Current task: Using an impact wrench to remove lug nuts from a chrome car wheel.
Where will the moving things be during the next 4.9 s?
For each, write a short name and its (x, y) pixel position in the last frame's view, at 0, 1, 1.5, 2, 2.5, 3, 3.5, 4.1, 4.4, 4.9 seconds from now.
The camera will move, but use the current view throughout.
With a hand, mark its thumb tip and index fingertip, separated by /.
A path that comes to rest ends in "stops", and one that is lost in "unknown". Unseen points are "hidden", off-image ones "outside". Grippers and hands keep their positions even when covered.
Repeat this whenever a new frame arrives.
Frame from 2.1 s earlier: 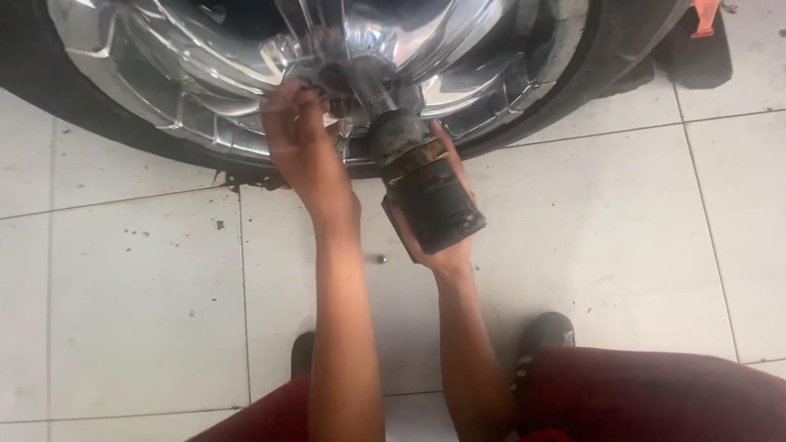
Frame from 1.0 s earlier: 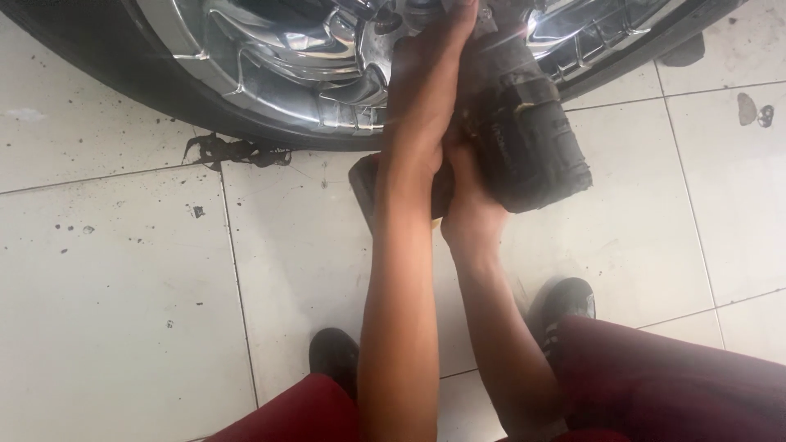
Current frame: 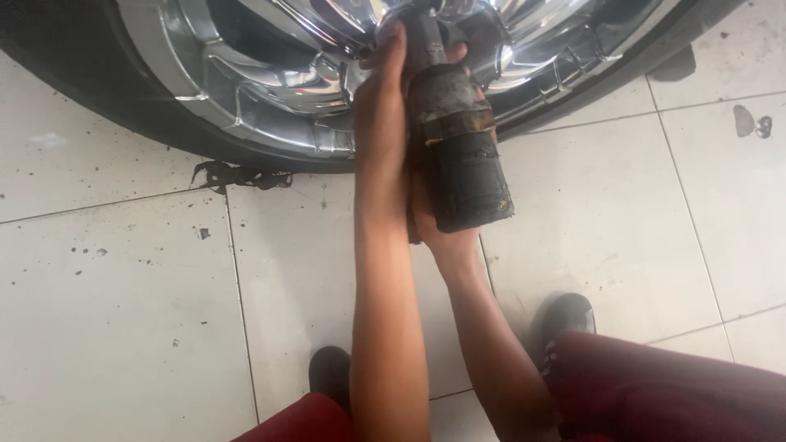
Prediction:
cordless impact wrench: (457, 147) (468, 159) (474, 160) (480, 156) (482, 160) (508, 194) (514, 236) (517, 246) (525, 241) (524, 226)
left hand: (397, 28)/(435, 31) (410, 35)/(445, 41) (418, 50)/(461, 47) (423, 36)/(456, 35) (429, 39)/(461, 35) (457, 92)/(410, 46) (439, 179)/(456, 194) (416, 209)/(414, 205) (448, 251)/(446, 243) (460, 240)/(447, 226)
right hand: (420, 171)/(453, 129) (423, 174)/(487, 109) (432, 176)/(507, 98) (439, 177)/(502, 111) (439, 184)/(461, 149) (466, 212)/(518, 139) (513, 259)/(510, 201) (514, 273)/(513, 246) (508, 270)/(505, 229) (515, 260)/(510, 198)

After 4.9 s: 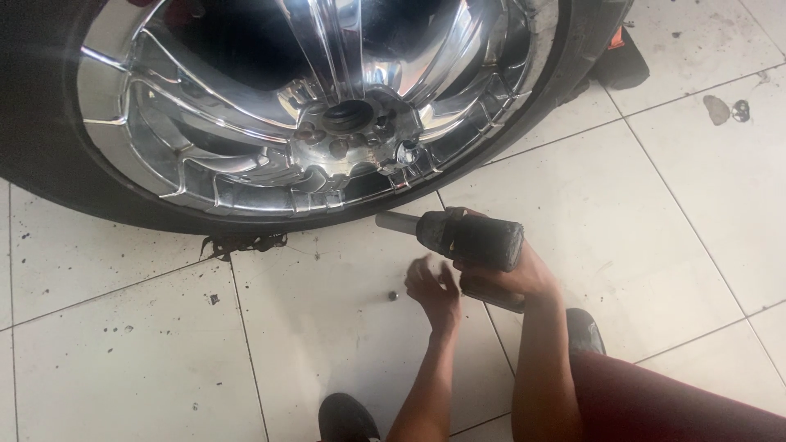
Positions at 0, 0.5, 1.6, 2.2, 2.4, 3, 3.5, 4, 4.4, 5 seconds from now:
cordless impact wrench: (469, 241) (424, 225) (395, 237) (400, 238) (397, 236) (401, 235) (401, 233) (399, 232) (393, 236) (398, 240)
left hand: (444, 266)/(428, 255) (346, 180)/(352, 176) (357, 184)/(369, 189) (366, 179)/(380, 187) (362, 183)/(382, 197) (361, 178)/(378, 188) (362, 177)/(374, 184) (348, 177)/(370, 185) (347, 178)/(373, 189) (347, 181)/(377, 200)
right hand: (466, 273)/(454, 218) (402, 247)/(423, 188) (366, 239)/(406, 202) (384, 234)/(410, 202) (373, 233)/(409, 194) (384, 233)/(409, 193) (370, 240)/(406, 195) (368, 244)/(404, 198) (382, 234)/(400, 194) (376, 238)/(406, 202)

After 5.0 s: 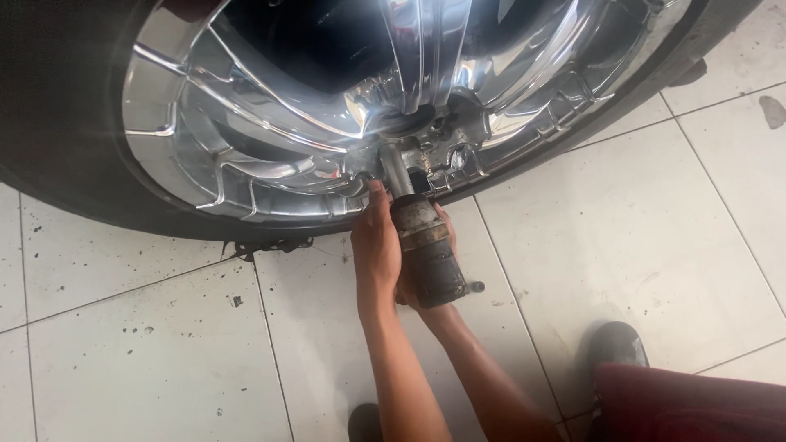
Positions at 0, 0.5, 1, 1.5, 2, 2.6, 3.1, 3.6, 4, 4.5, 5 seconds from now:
cordless impact wrench: (426, 250) (422, 252) (433, 249) (427, 247) (421, 249) (422, 252) (431, 249) (419, 257) (444, 236) (423, 247) (418, 246)
left hand: (374, 185)/(402, 203) (366, 187)/(380, 190) (377, 186)/(397, 191) (379, 177)/(412, 182) (392, 167)/(405, 181) (388, 170)/(407, 182) (390, 174)/(419, 170) (390, 182)/(404, 184) (404, 166)/(411, 169) (391, 178)/(409, 188) (383, 176)/(401, 177)
right hand: (401, 247)/(435, 206) (403, 250)/(435, 208) (443, 226)/(436, 200) (433, 235)/(434, 203) (398, 246)/(434, 208) (410, 243)/(432, 208) (395, 256)/(441, 209) (420, 245)/(417, 216) (422, 238)/(421, 208) (418, 234)/(421, 205) (414, 237)/(431, 204)

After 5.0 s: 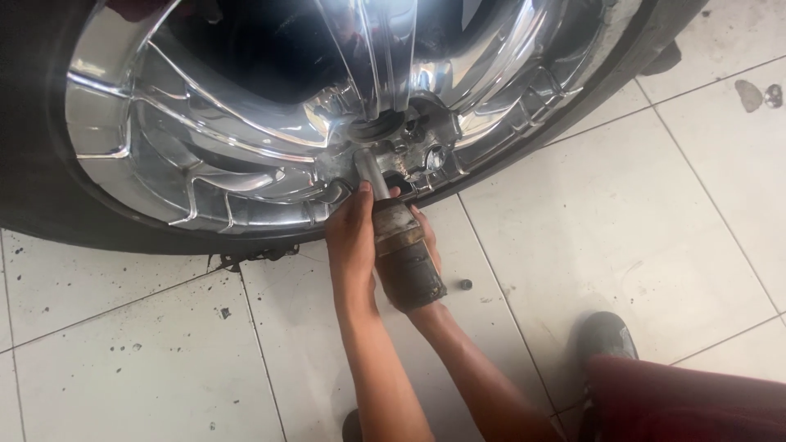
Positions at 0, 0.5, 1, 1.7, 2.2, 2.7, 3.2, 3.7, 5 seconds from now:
left hand: (365, 185)/(385, 185) (358, 190)/(379, 183) (351, 192)/(373, 193) (348, 185)/(374, 180) (345, 183)/(372, 179) (346, 180)/(373, 178) (348, 180)/(374, 177) (349, 181)/(375, 175) (351, 171)/(381, 184)
right hand: (400, 245)/(417, 210) (401, 233)/(398, 211) (404, 224)/(393, 209) (370, 255)/(413, 210) (380, 252)/(398, 206) (379, 250)/(404, 208) (383, 249)/(410, 203) (383, 254)/(410, 205) (410, 233)/(398, 210)

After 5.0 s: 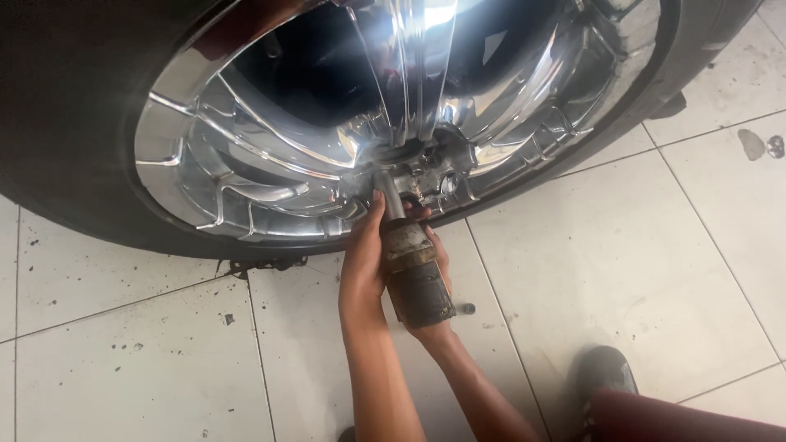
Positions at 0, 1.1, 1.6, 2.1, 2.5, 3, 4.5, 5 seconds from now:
cordless impact wrench: (415, 271) (556, 266) (538, 266) (472, 252) (487, 254) (423, 258) (391, 265) (391, 266)
left hand: (377, 191)/(403, 203) (344, 176)/(364, 172) (338, 180)/(355, 186) (327, 172)/(351, 161) (318, 168)/(334, 164) (333, 196)/(334, 176) (362, 210)/(366, 199) (359, 212)/(366, 203)
right hand: (428, 250)/(414, 228) (519, 289)/(508, 242) (498, 295)/(496, 248) (437, 280)/(446, 236) (449, 276)/(453, 249) (394, 281)/(427, 210) (344, 282)/(403, 212) (353, 280)/(400, 212)

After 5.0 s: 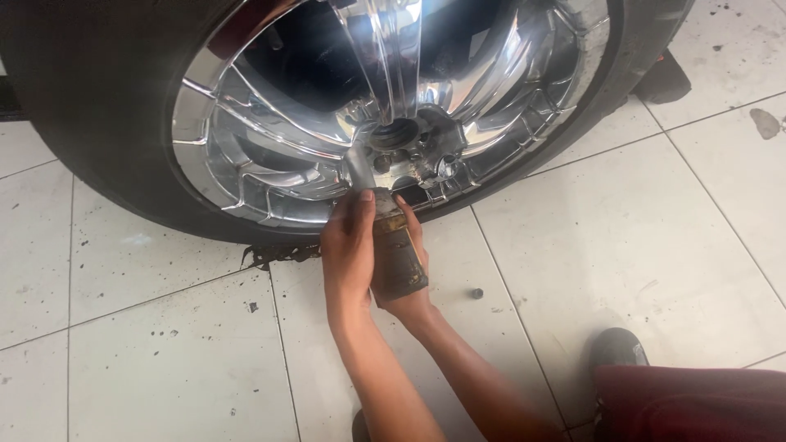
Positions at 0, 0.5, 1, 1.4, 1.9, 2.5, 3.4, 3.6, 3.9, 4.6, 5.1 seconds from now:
cordless impact wrench: (394, 246) (394, 249) (390, 248) (393, 249) (392, 250) (392, 249) (394, 249) (408, 243) (404, 247) (413, 241) (463, 252)
right hand: (362, 259)/(403, 197) (368, 259)/(405, 198) (366, 261)/(401, 198) (369, 259)/(407, 198) (372, 260)/(398, 200) (364, 261)/(396, 200) (369, 265)/(399, 200) (376, 261)/(408, 197) (381, 258)/(406, 197) (388, 251)/(411, 195) (452, 282)/(451, 254)

